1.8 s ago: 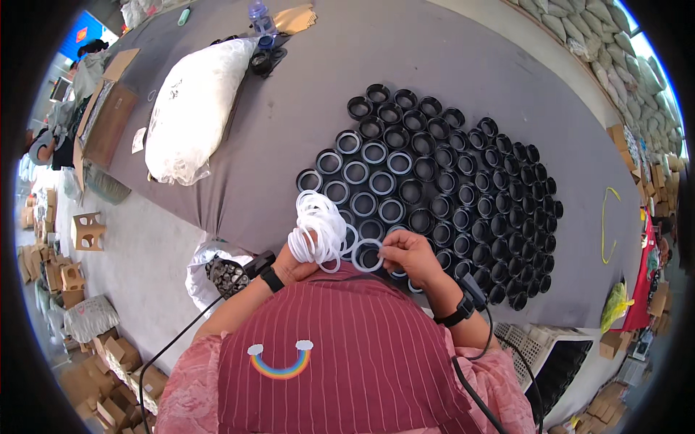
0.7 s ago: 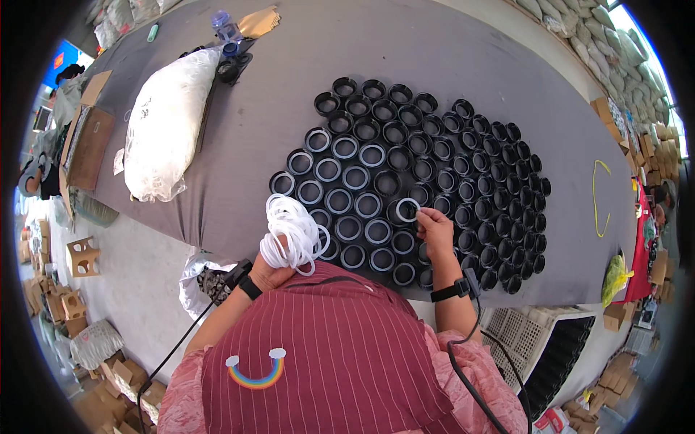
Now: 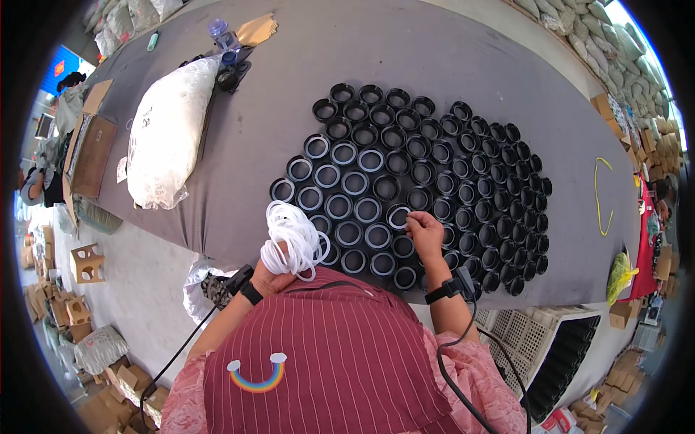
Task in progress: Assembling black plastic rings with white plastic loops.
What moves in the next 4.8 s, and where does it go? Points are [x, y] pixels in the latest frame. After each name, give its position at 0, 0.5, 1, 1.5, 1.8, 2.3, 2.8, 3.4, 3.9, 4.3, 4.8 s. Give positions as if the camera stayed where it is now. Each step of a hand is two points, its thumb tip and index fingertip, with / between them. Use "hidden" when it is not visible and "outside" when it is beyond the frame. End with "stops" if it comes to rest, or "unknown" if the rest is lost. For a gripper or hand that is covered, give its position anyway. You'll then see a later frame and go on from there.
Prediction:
bundle of white plastic loops: [293, 237] [294, 237] [294, 238] [300, 238] [297, 237] [296, 237] [297, 237] [297, 236] [298, 235] [297, 226] [310, 230]
white plastic loop: [400, 217] [397, 214] [397, 215] [405, 246] stops
white plastic loop: hidden hidden hidden [326, 249] [346, 252] [396, 189] [386, 185] [387, 188] [385, 188] [398, 215] [398, 215]
white plastic loop: hidden hidden hidden hidden hidden hidden hidden hidden hidden [313, 262] [385, 252]
left hand: [283, 240]/[296, 230] [287, 240]/[298, 228] [305, 257]/[304, 235] [302, 245]/[310, 234] [308, 252]/[311, 241] [293, 238]/[301, 229] [308, 255]/[308, 233] [290, 238]/[302, 227] [305, 248]/[310, 234] [296, 230]/[305, 221] [301, 230]/[314, 227]
right hand: [410, 218]/[409, 215] [409, 216]/[408, 212] [407, 217]/[407, 213] [339, 245]/[338, 244] [359, 244]/[357, 247] [411, 190]/[408, 186] [397, 184]/[396, 181] [399, 187]/[398, 182] [391, 187]/[396, 183] [319, 263]/[323, 255] [398, 259]/[395, 257]

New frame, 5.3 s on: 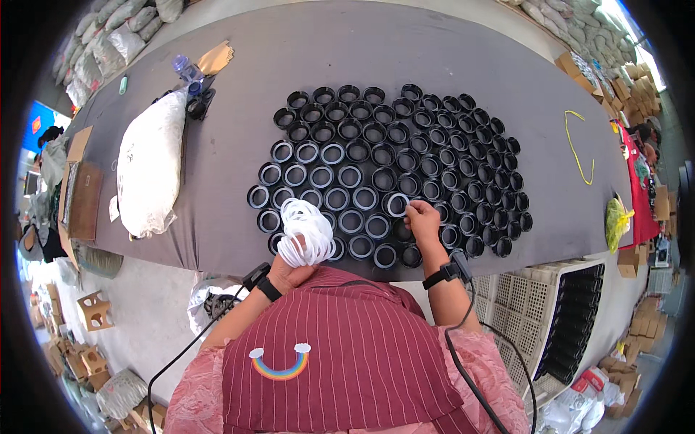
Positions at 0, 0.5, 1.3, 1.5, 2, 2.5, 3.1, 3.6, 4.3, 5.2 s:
bundle of white plastic loops: [306, 232] [302, 249] [337, 242] [358, 249] [367, 256] [356, 262] [355, 261] [360, 260] [349, 256] [344, 249]
white plastic loop: hidden hidden [362, 256] [380, 259] [423, 244] [407, 252] [406, 252] hidden hidden [410, 255]
white plastic loop: hidden hidden hidden hidden hidden hidden hidden hidden [386, 265] [401, 227]
left hand: [319, 253]/[320, 239] [309, 259]/[310, 245] [356, 265]/[355, 248] [368, 261]/[370, 245] [372, 259]/[374, 252] [372, 281]/[371, 266] [369, 283]/[367, 263] [378, 284]/[372, 257] [349, 261]/[353, 245] [353, 268]/[354, 245]
right hand: [409, 207]/[408, 205] [402, 204]/[405, 199] [372, 252]/[372, 252] [390, 252]/[389, 254] [433, 242]/[431, 243] [417, 251]/[416, 250] [417, 249]/[419, 243] [397, 261]/[399, 253] [402, 262]/[399, 261] [412, 227]/[411, 225]

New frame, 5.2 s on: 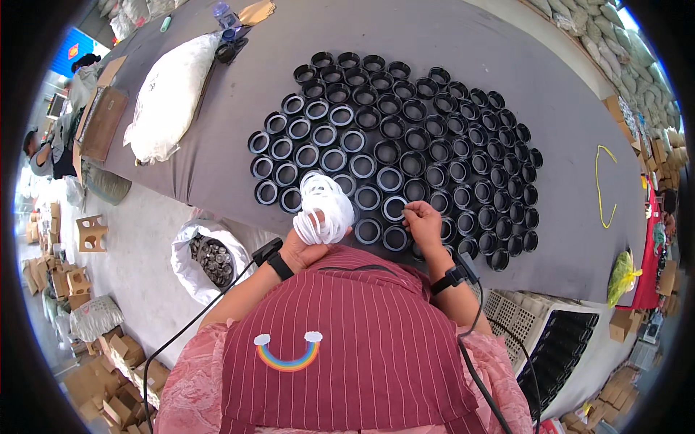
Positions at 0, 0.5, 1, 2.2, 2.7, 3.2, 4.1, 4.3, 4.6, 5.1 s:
bundle of white plastic loops: [324, 208] [329, 210] [336, 210] [338, 217] [334, 211] [347, 219] [294, 236] [284, 246] [275, 256] [294, 252]
left hand: [327, 231]/[335, 208] [334, 225]/[341, 207] [332, 216]/[346, 209] [341, 224]/[347, 215] [327, 214]/[340, 205] [347, 227]/[352, 203] [296, 247]/[301, 217] [284, 255]/[295, 225] [273, 266]/[290, 236] [299, 270]/[308, 238]
right hand: [406, 210]/[406, 208] [399, 211]/[400, 209] [355, 233]/[359, 228] [433, 252]/[433, 250] [427, 247]/[428, 244] [396, 235]/[396, 232] [311, 244]/[313, 247] [311, 243]/[312, 247] [312, 242]/[312, 246] [337, 236]/[332, 244]

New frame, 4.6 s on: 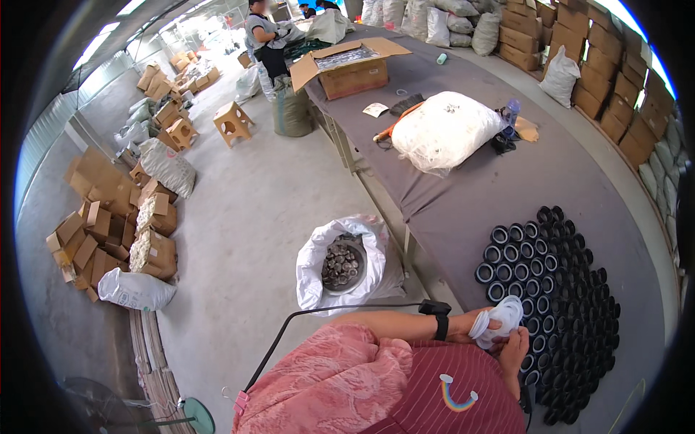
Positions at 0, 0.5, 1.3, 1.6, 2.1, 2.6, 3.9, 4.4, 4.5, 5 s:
bundle of white plastic loops: [498, 321] [505, 328] [532, 343] [532, 345] [526, 341] [522, 339] [519, 337] stops
left hand: [501, 327]/[514, 317] [504, 341]/[519, 325] [530, 355]/[544, 343] [533, 356]/[545, 344] [527, 352]/[539, 338] [523, 351]/[536, 336] [519, 348]/[533, 333] [520, 347]/[534, 333] [520, 348]/[534, 333] [517, 344]/[529, 327]
right hand: [514, 330]/[510, 332] [525, 336]/[517, 339] [548, 346]/[539, 351] [548, 347]/[541, 351] [543, 343]/[537, 348] [537, 341]/[533, 345] [538, 338]/[531, 344] [538, 338]/[532, 344] [538, 337]/[533, 344] [550, 352]/[548, 351]

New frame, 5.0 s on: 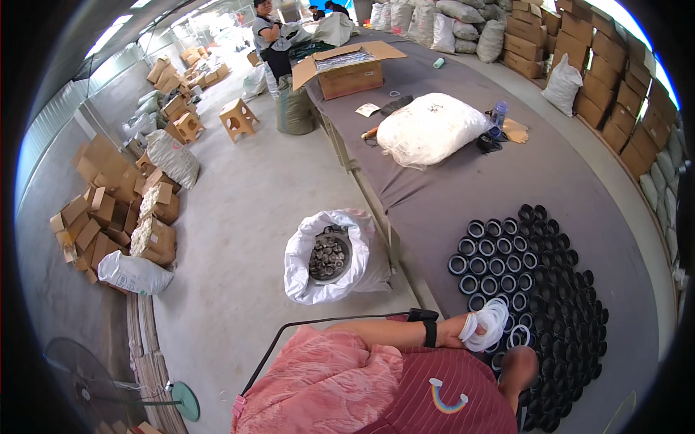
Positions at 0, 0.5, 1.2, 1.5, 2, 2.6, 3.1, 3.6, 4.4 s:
bundle of white plastic loops: [485, 324] [489, 335] [488, 339] [486, 335] [496, 349] [501, 354] [504, 361] [508, 368] [510, 373]
white plastic loop: [520, 336] [510, 360] [508, 368] [512, 388] [506, 395] [509, 393] stops
white plastic loop: hidden hidden hidden hidden hidden hidden hidden [522, 371] [521, 400]
left hand: [484, 334]/[498, 320] [486, 344]/[500, 330] [483, 348]/[498, 337] [483, 342]/[493, 335] [492, 360]/[498, 353] [496, 362]/[504, 356] [502, 370]/[513, 359] [506, 376]/[515, 367] [506, 386]/[509, 376]
right hand: [522, 348]/[521, 348] [517, 368]/[521, 365] [513, 380]/[515, 374] [516, 395]/[518, 393] [509, 405]/[508, 403] [512, 398]/[513, 401] [513, 371]/[517, 370] [527, 378]/[524, 378] [519, 408]/[520, 407]

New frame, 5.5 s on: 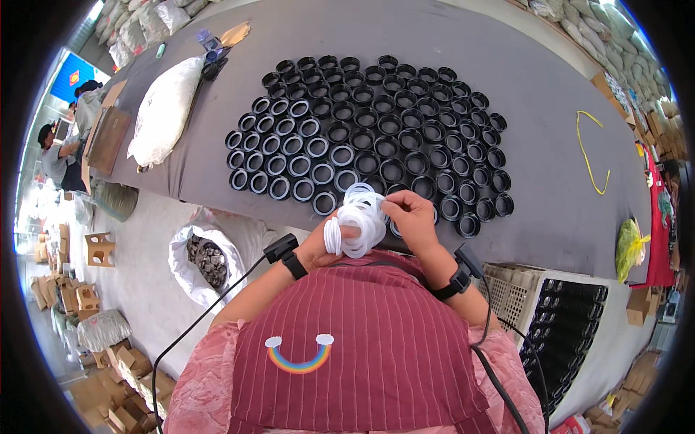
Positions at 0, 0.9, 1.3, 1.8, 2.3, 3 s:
bundle of white plastic loops: [357, 221] [326, 220] [326, 221] [337, 221] [320, 223] [313, 219]
white plastic loop: [374, 206] [399, 197] [397, 198] hidden hidden hidden
white plastic loop: hidden hidden hidden [342, 185] [377, 188] [374, 190]
left hand: [358, 234]/[365, 211] [339, 235]/[335, 222] [335, 246]/[337, 216] [337, 232]/[340, 208] [327, 241]/[328, 212] [314, 229]/[321, 206]
right hand: [384, 204]/[384, 200] [410, 196]/[409, 196] [407, 196]/[413, 197] [357, 180]/[355, 175] [390, 186]/[389, 186] [383, 186]/[388, 184]

